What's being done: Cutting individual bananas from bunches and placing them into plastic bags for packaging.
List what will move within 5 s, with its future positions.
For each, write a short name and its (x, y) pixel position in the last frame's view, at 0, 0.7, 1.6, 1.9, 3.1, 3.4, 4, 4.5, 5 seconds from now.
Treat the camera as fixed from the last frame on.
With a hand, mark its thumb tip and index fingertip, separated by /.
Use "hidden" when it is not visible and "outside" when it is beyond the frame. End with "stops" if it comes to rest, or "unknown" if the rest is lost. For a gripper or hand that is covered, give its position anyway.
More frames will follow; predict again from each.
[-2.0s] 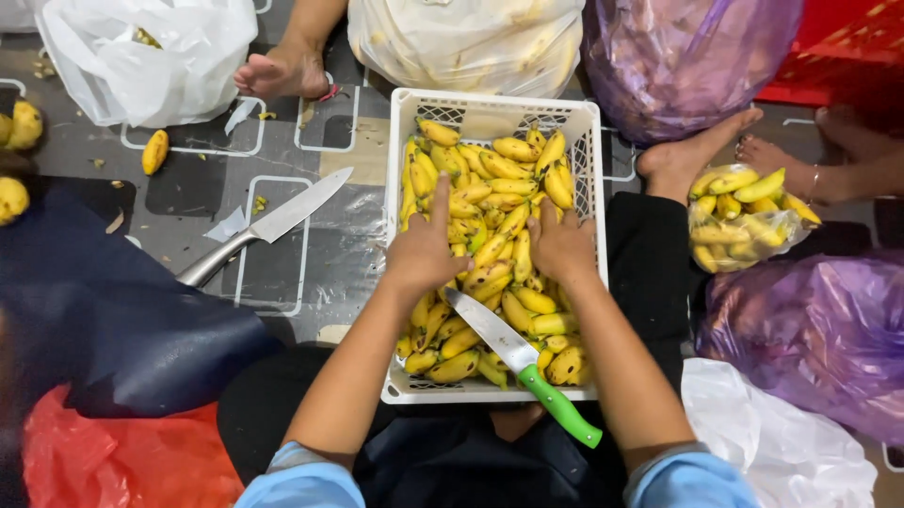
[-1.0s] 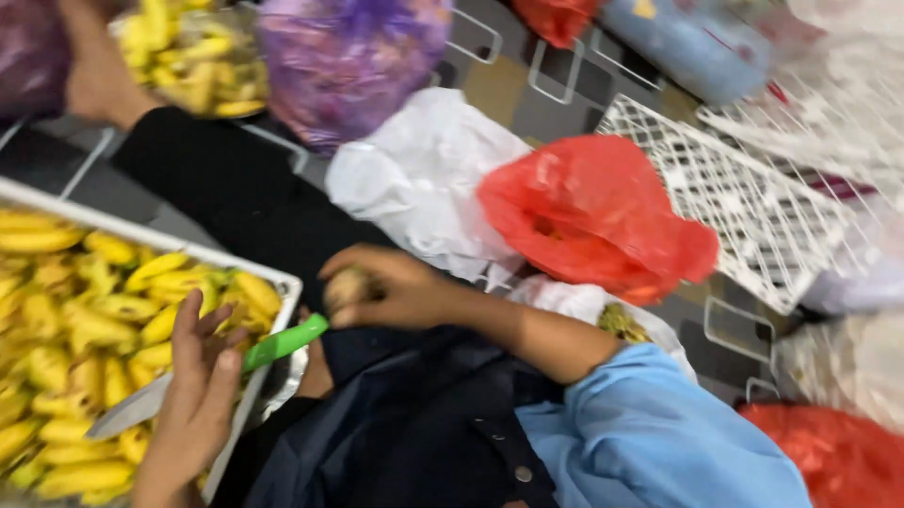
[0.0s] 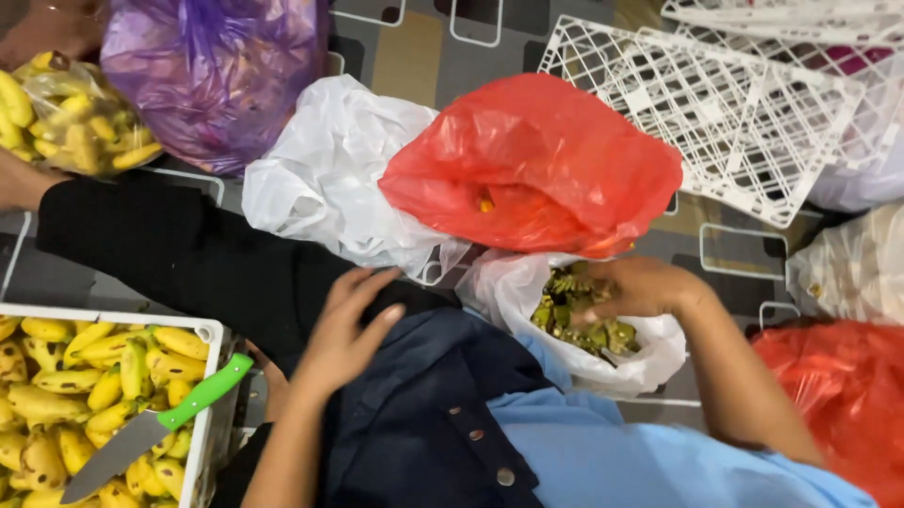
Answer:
red plastic bag of bananas: (534, 167) (550, 169) (410, 161) (402, 155) (390, 176) (390, 182) (397, 177) (408, 182) (372, 189)
bunch of small yellow bananas: hidden hidden hidden hidden (393, 216) (387, 222) (385, 216) (387, 227) (381, 182)
left hand: (397, 312)/(396, 271) (439, 209)/(441, 167) (318, 266)/(293, 220) (425, 215)/(395, 168) (351, 241)/(337, 213) (346, 231)/(332, 215) (397, 240)/(381, 225) (413, 243)/(398, 226) (390, 217)/(343, 190)
right hand: (585, 316)/(577, 283) (575, 148)/(592, 114) (532, 113)/(487, 68) (483, 128)/(465, 115) (362, 183)/(363, 172) (361, 211)/(375, 200) (365, 229)/(388, 212) (387, 228)/(386, 209) (406, 181)/(386, 147)

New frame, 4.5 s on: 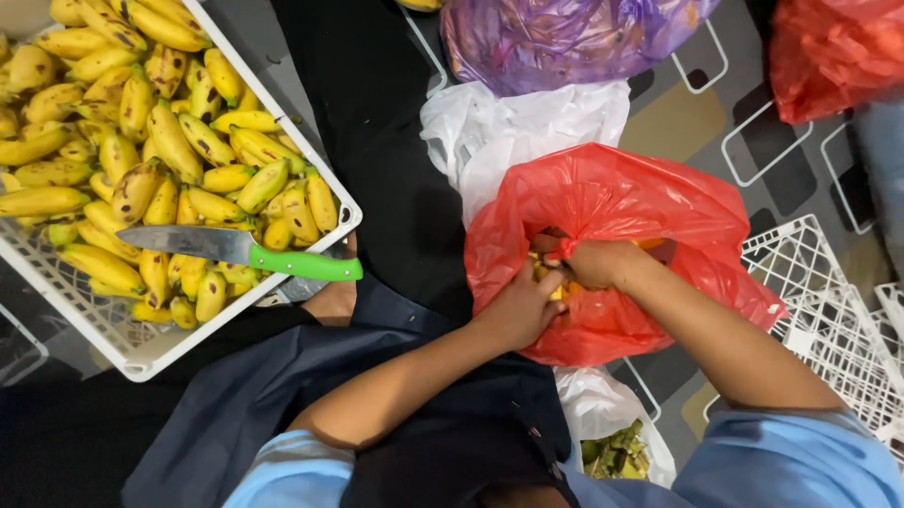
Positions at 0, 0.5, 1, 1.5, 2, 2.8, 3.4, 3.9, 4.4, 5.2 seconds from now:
red plastic bag of bananas: (610, 254) (598, 250) (583, 264) stops
bunch of small yellow bananas: (558, 271) (624, 263) (592, 289) (286, 314) (153, 267) (55, 168) outside outside outside outside
left hand: (566, 305)/(565, 278) (587, 284)/(575, 225) (541, 279)/(521, 222) (341, 336)/(305, 343) (58, 208)/(8, 145) outside (65, 302)/(6, 198) (4, 273)/outside outside outside
right hand: (553, 268)/(564, 250) (640, 280)/(659, 241) (621, 308)/(663, 269) (377, 260)/(391, 247) (242, 212)/(256, 151) (123, 119)/(136, 52) outside (56, 269)/(36, 224) outside outside

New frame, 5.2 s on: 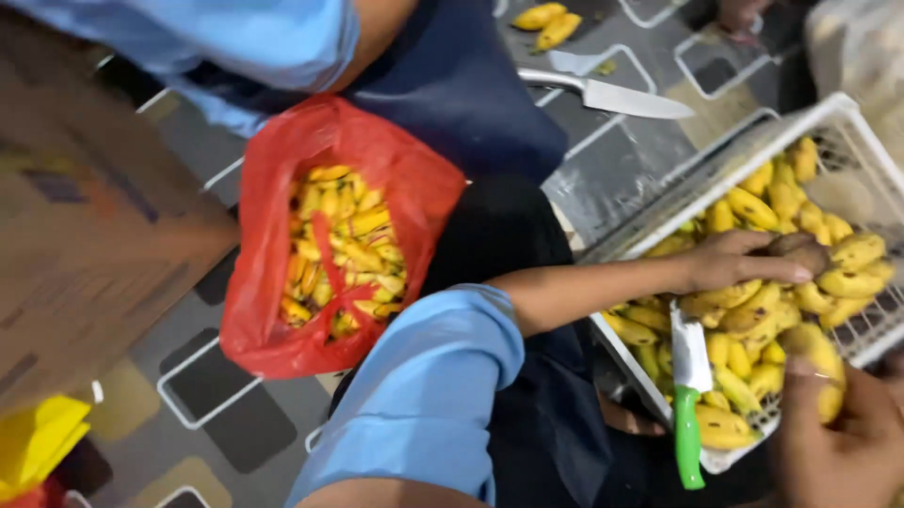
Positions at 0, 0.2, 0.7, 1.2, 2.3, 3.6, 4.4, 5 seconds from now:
bunch of small yellow bananas: (784, 282) (788, 278) (821, 281) (820, 304) (710, 350) (776, 318) (808, 324) (823, 332)
single spotted banana: (815, 367) (592, 284) hidden hidden hidden hidden hidden hidden
left hand: (801, 275)/(804, 267) (787, 257)/(806, 240) (805, 238)/(817, 251) (788, 263)/(753, 269) (708, 289)/(734, 317) (780, 314)/(845, 264) (833, 317)/(786, 253) (783, 324)/(776, 270)
right hand: (802, 358)/(812, 352) (582, 316)/(590, 270) (760, 333)/(801, 331) (764, 349)/(777, 339) (851, 400)/(840, 373) (787, 363)/(788, 346) (761, 345)/(883, 368) (838, 359)/outside

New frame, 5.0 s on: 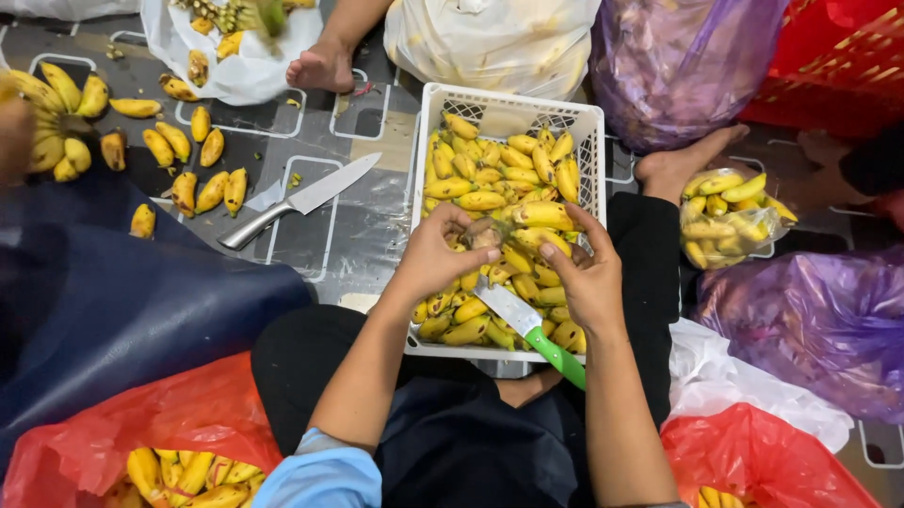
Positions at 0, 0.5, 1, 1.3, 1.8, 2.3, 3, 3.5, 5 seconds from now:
bunch of small yellow bananas: (523, 237) (521, 252) (479, 258) (500, 246) (450, 248) (514, 282) (541, 277) (538, 280) (497, 263)
single yellow banana: hidden hidden (478, 261) (143, 457) hidden hidden hidden hidden hidden
left hand: (497, 256)/(467, 225) (510, 274)/(512, 228) (499, 267)/(498, 215) (494, 262)/(492, 226) (450, 247)/(433, 206) (486, 279)/(479, 228) (491, 292)/(529, 248) (498, 303)/(537, 263) (476, 290)/(458, 244)
right hand: (545, 244)/(575, 204) (545, 245)/(558, 231) (477, 263)/(490, 235) (231, 504)/(205, 451) (513, 319)/(512, 304) (540, 279)/(535, 249) (526, 284)/(530, 264) (527, 288)/(552, 248) (625, 318)/(632, 313)

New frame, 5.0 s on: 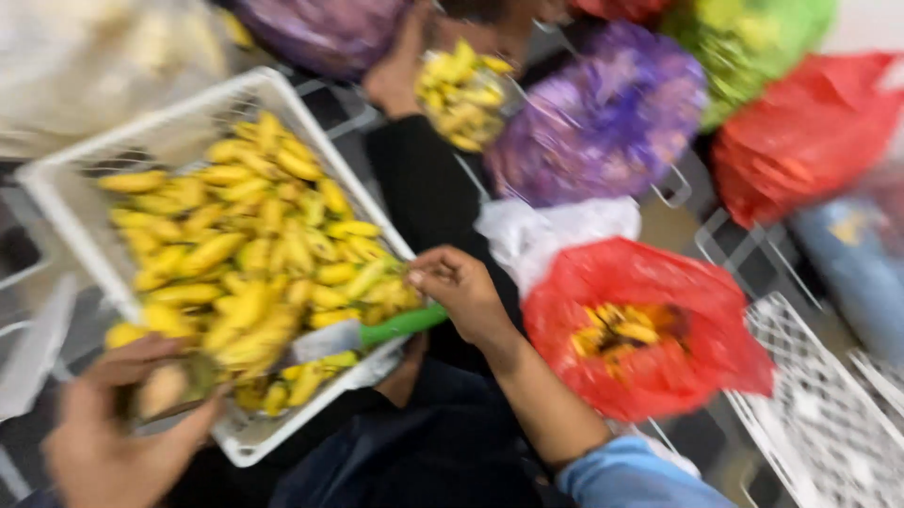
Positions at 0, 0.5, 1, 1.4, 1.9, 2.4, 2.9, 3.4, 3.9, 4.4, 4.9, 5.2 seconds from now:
bunch of small yellow bananas: (226, 346) (201, 331) (189, 323) (186, 296) (97, 308) (137, 343) (165, 364) (182, 342) (135, 352) (107, 348) (151, 343) (172, 341)
green-handled knife: (363, 336) (363, 336) (363, 336) (363, 336) (334, 357) (291, 401) stops
right hand: (412, 279)/(414, 269) (621, 285)/(625, 277) (727, 492)/(715, 479) (506, 373)/(492, 343) (402, 355)/(378, 324) (165, 337)/(87, 289) (180, 341)/(141, 319) (254, 300)/(231, 272) (226, 341)/(230, 315) (235, 369)/(230, 356) (195, 301)/(187, 255) (164, 319)/(169, 274)

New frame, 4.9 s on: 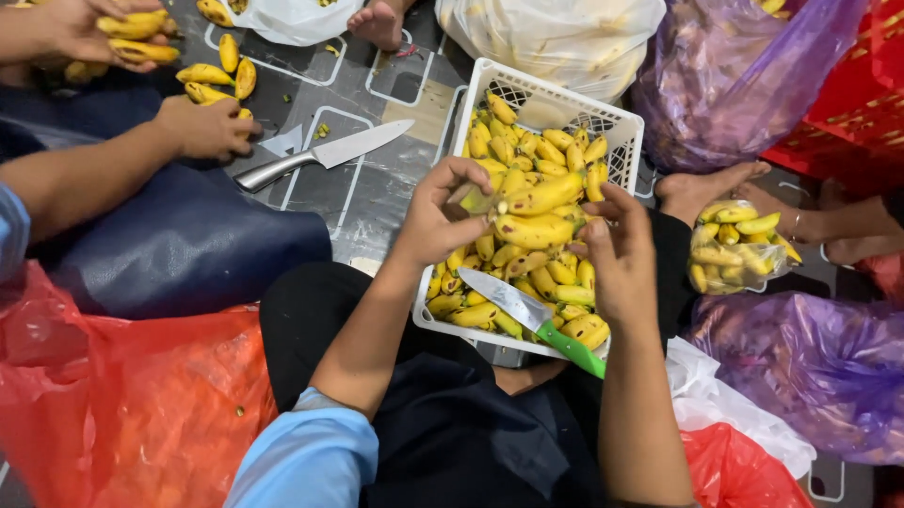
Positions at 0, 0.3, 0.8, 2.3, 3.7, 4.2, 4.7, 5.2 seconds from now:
bunch of small yellow bananas: (534, 214) (542, 224) (556, 231) (517, 248) (525, 291) (530, 326) (527, 314) (510, 237)
left hand: (489, 216)/(484, 181) (505, 223)/(506, 191) (518, 227)/(517, 190) (508, 235)/(518, 199) (514, 261)/(536, 241) (527, 284)/(557, 265) (534, 281)/(559, 260) (491, 197)/(494, 175)
right hand: (597, 219)/(603, 190) (565, 211)/(579, 189) (585, 220)/(593, 216) (505, 275)/(525, 252) (543, 304)/(530, 312) (566, 327)/(557, 355) (587, 290)/(561, 308) (521, 271)/(542, 226)

